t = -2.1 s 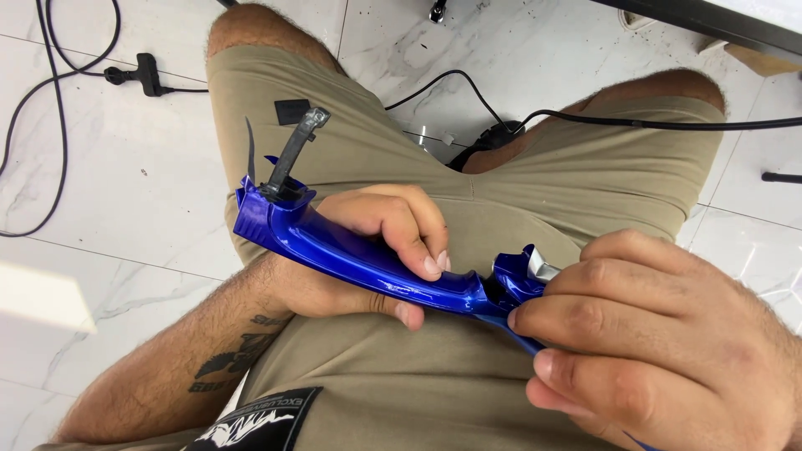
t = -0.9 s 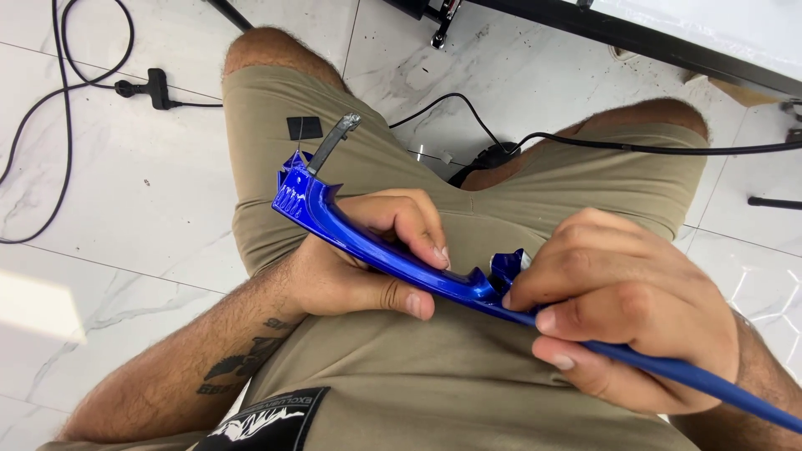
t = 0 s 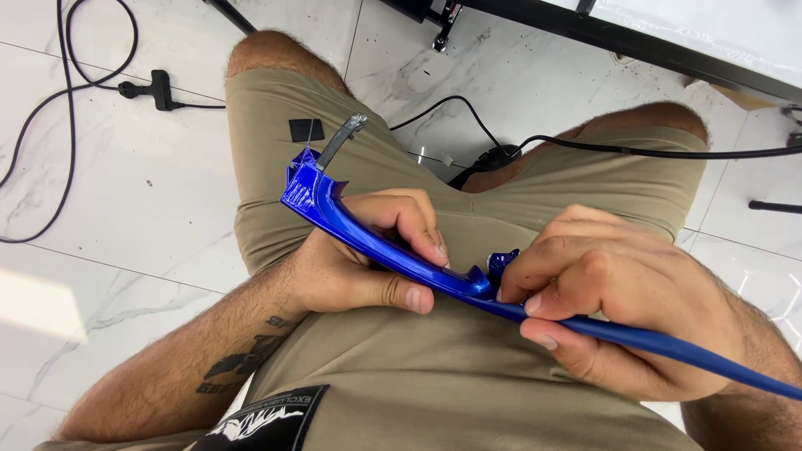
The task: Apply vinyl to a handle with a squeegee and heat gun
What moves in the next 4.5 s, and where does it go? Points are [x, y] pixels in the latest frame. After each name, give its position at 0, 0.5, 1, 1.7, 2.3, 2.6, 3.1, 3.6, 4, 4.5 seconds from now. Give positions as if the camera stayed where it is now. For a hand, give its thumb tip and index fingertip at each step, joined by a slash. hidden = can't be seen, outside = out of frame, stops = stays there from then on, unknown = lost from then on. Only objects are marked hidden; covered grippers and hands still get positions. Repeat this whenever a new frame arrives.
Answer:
blue plastic squeegee stick: [637, 338] [647, 344] [615, 255] [581, 220] [680, 224] [681, 233] [659, 240] [628, 296] [626, 294] [685, 222]
right hand: [540, 333]/[541, 321] [551, 333]/[546, 321] [524, 309]/[524, 293] [517, 291]/[529, 282] [579, 296]/[557, 276] [562, 298]/[545, 285] [541, 318]/[526, 298] [525, 318]/[534, 317] [526, 323]/[552, 322] [590, 293]/[564, 282]

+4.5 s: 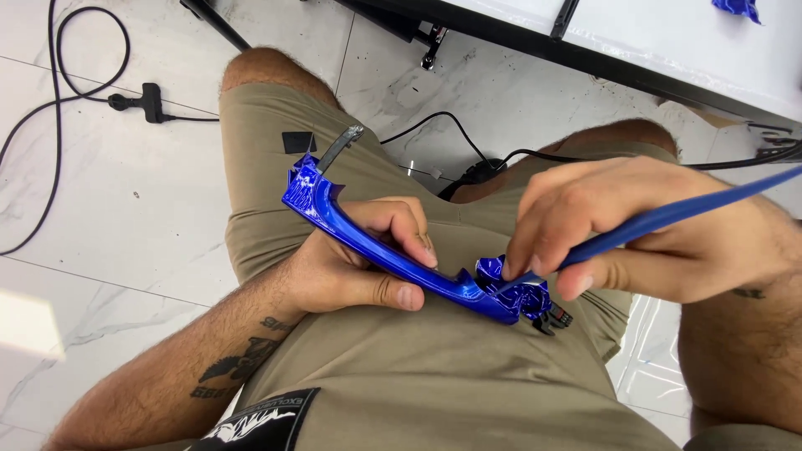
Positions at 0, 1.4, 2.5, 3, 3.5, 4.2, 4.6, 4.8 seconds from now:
blue plastic squeegee stick: [645, 223] [661, 287] [604, 336] [638, 304] [609, 313] [579, 336] [575, 341] [566, 338]
right hand: [566, 289]/[542, 280] [537, 318]/[536, 299] [500, 327]/[512, 322] [527, 322]/[529, 295] [508, 316]/[528, 295] [475, 314]/[507, 305] [466, 313]/[504, 309] [461, 313]/[499, 306]

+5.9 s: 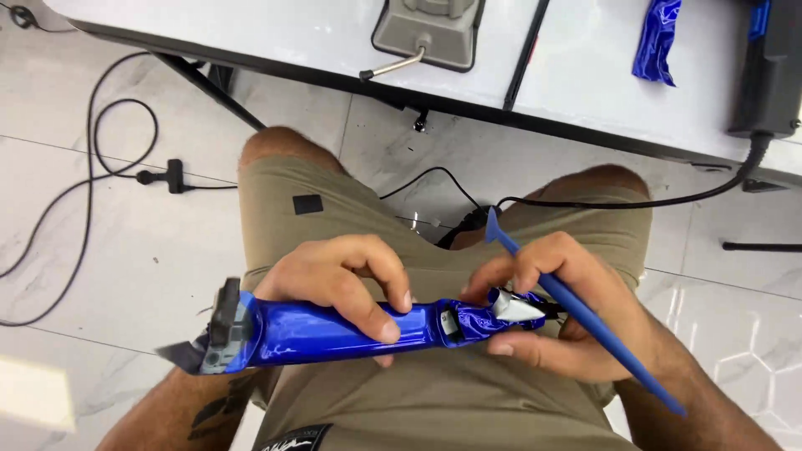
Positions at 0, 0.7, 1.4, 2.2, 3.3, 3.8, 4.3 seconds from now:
blue vinyl-wrapped car door handle: [376, 331] [377, 302] [354, 237] [371, 203] [421, 217] [442, 224] [450, 189]
blue plastic squeegee stick: [579, 312] [537, 331] [558, 133] [580, 42] stops
left hand: [373, 335]/[394, 344] [369, 314]/[431, 274] [381, 262]/[381, 255] [376, 250]/[373, 168] [376, 259]/[370, 157] [394, 255]/[396, 233] [412, 186]/[380, 187]
right hand: [495, 351]/[520, 289] [514, 327]/[511, 312] [580, 138]/[557, 120] [491, 197]/[478, 157] [442, 228]/[406, 168] [468, 246]/[426, 187] [462, 208]/[439, 157]

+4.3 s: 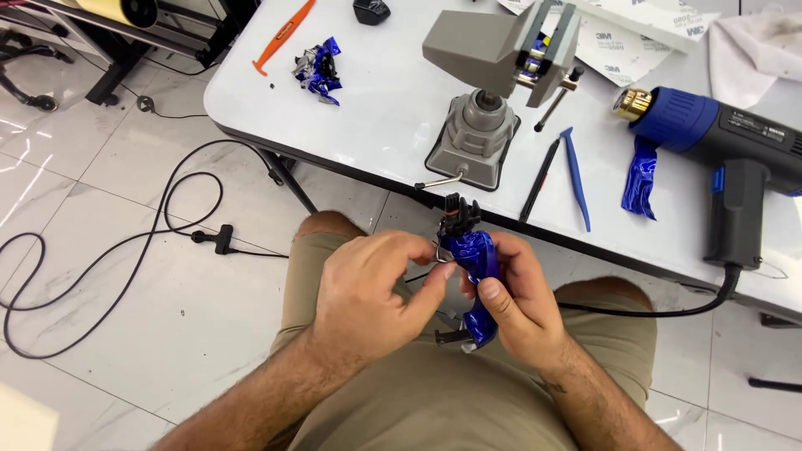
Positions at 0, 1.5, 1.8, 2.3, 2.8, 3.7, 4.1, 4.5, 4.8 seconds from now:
blue vinyl-wrapped car door handle: [476, 269] [463, 289] [482, 310] [465, 280] [456, 321] [454, 355] [453, 357] [463, 341] [459, 333]
left hand: [450, 263]/[428, 261] [448, 294]/[445, 296] [434, 272]/[421, 272] [447, 290]/[437, 302] [415, 317]/[414, 316] [389, 364]/[429, 372] [410, 388]/[418, 377] [425, 364]/[407, 339] [418, 358]/[404, 327]
right hand: [484, 285]/[469, 247] [486, 289]/[473, 244] [493, 269]/[462, 242] [462, 300]/[474, 308] [510, 330]/[524, 330] [473, 328]/[458, 309] [469, 342]/[449, 317] [460, 359]/[450, 307] [453, 355]/[448, 304]

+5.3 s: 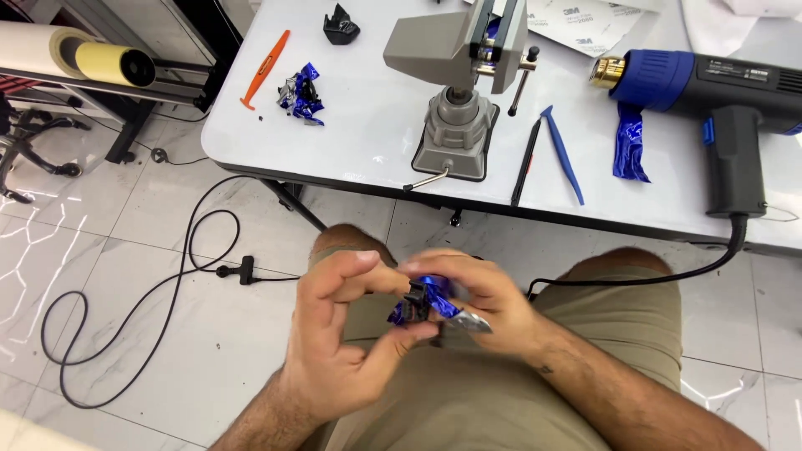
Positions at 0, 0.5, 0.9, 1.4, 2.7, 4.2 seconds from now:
blue vinyl-wrapped car door handle: [432, 294] [377, 305] [360, 292] [348, 303] [337, 299] [364, 324]
left hand: [424, 327]/[370, 258] [394, 322]/[357, 314] [371, 295]/[336, 282] [351, 307]/[345, 292] [329, 307]/[333, 294] [388, 326]/[378, 296]
right hand: [438, 301]/[414, 268] [389, 307]/[385, 292] [381, 297]/[397, 294] [376, 300]/[380, 289] [368, 313]/[364, 292] [416, 326]/[399, 321]

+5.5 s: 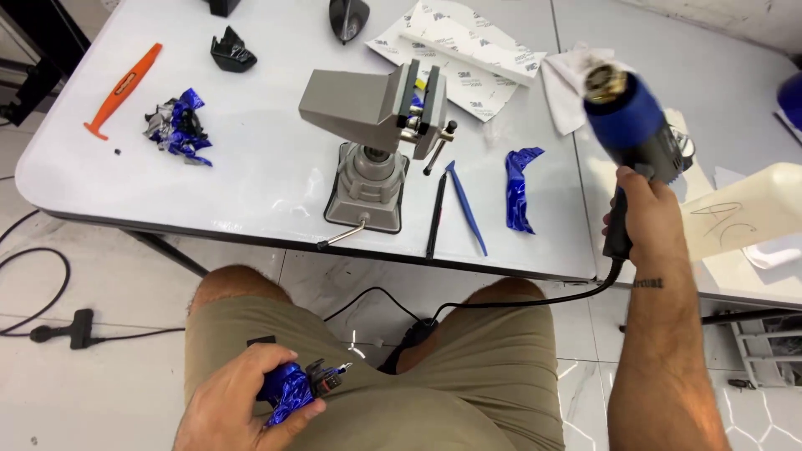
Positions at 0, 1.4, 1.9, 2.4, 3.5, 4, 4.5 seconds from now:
blue vinyl-wrapped car door handle: [288, 386] [264, 383] [268, 381] [279, 402] [288, 394] [299, 395] [343, 400]
blue and black heat gun: [643, 140] [546, 234] [540, 245] [527, 270] [672, 125] [658, 122] hidden
left hand: [320, 407]/[292, 355] [342, 389]/[295, 356] [341, 396]/[295, 357] [343, 445]/[293, 372] [319, 422]/[283, 355] [329, 432]/[303, 359] [382, 446]/[355, 366]
right hand: [618, 172]/[619, 190] [594, 215]/[600, 203] unknown

